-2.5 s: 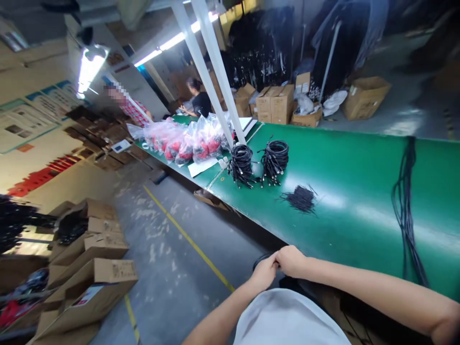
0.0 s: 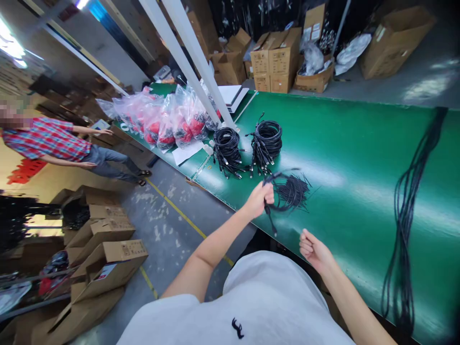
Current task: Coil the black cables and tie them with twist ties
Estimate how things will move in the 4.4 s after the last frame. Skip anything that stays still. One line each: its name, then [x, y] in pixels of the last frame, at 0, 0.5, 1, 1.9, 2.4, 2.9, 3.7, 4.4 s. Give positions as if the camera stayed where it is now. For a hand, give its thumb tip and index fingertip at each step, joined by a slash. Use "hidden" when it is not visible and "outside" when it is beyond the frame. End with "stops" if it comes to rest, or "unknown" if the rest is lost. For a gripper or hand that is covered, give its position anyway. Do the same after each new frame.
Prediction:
coiled black cable: [281, 192] [267, 133] [273, 135] hidden hidden hidden hidden hidden
long black cable: hidden hidden hidden [342, 252] [348, 249] [281, 255] [397, 290] [281, 240]
left hand: [275, 183]/[271, 188] [259, 130]/[258, 127] [265, 133]/[266, 126] [305, 284]/[314, 270] [258, 259]/[255, 266] [254, 261]/[256, 258] [306, 285]/[304, 293] [274, 217]/[286, 218]
right hand: [301, 228]/[304, 238] [308, 242]/[309, 249] [295, 237]/[295, 246] [328, 258]/[323, 259] unknown

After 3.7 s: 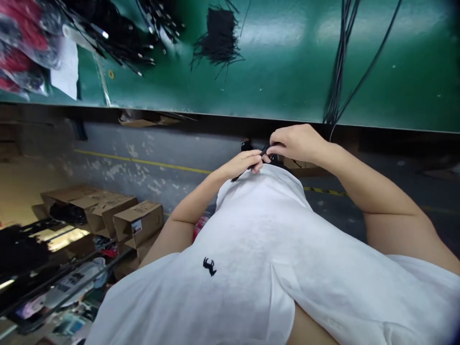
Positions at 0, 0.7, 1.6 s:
long black cable: [341, 112] [228, 125] [211, 115]
left hand: [266, 155]/[267, 162] [204, 98]/[223, 93] [171, 101]/[186, 88]

